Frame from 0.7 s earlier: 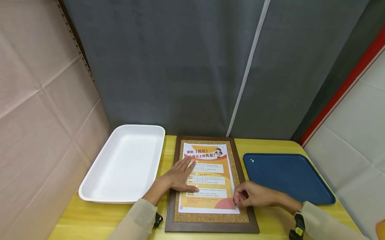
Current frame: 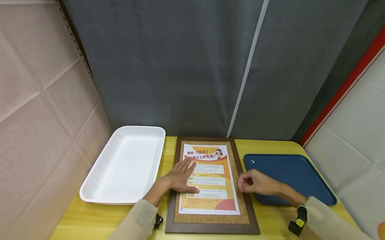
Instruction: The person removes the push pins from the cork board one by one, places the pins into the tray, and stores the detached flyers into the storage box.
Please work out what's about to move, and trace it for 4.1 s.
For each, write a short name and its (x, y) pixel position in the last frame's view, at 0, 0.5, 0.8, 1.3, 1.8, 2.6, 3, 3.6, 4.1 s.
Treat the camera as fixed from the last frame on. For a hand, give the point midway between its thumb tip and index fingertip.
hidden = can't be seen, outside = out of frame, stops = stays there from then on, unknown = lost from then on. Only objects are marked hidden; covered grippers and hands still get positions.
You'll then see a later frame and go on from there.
small push pin: (240, 191) (245, 180) (248, 175) (254, 168) (258, 164) stops
right hand: (241, 192) (247, 181) (251, 176) (255, 169) (260, 165) stops

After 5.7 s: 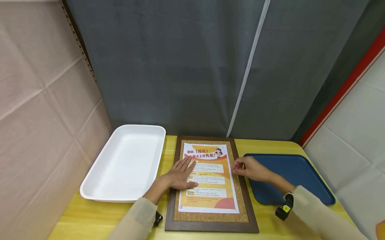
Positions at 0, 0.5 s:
right hand: (234, 173) (223, 182)

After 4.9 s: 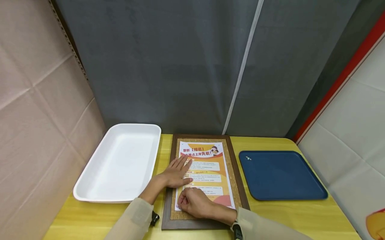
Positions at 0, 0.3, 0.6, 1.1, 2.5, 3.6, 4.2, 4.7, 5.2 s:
pink push pin: (178, 205) (178, 206) (178, 206) (178, 206) (179, 208) (198, 201) (213, 190) (222, 181) (230, 174)
right hand: (180, 208) (179, 208) (180, 209) (181, 209) (179, 212) (199, 201) (213, 190) (223, 183) (232, 175)

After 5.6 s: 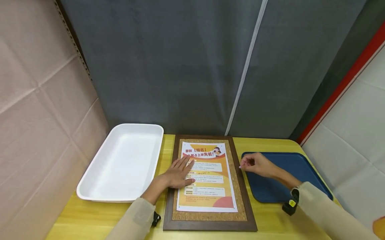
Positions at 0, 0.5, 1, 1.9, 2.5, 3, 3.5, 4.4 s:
pink push pin: (240, 167) (248, 162) (255, 160) (256, 162) (256, 162) (257, 162) (257, 162) hidden
right hand: (242, 169) (251, 164) (257, 162) (259, 164) (259, 164) (260, 161) (255, 155) (235, 158)

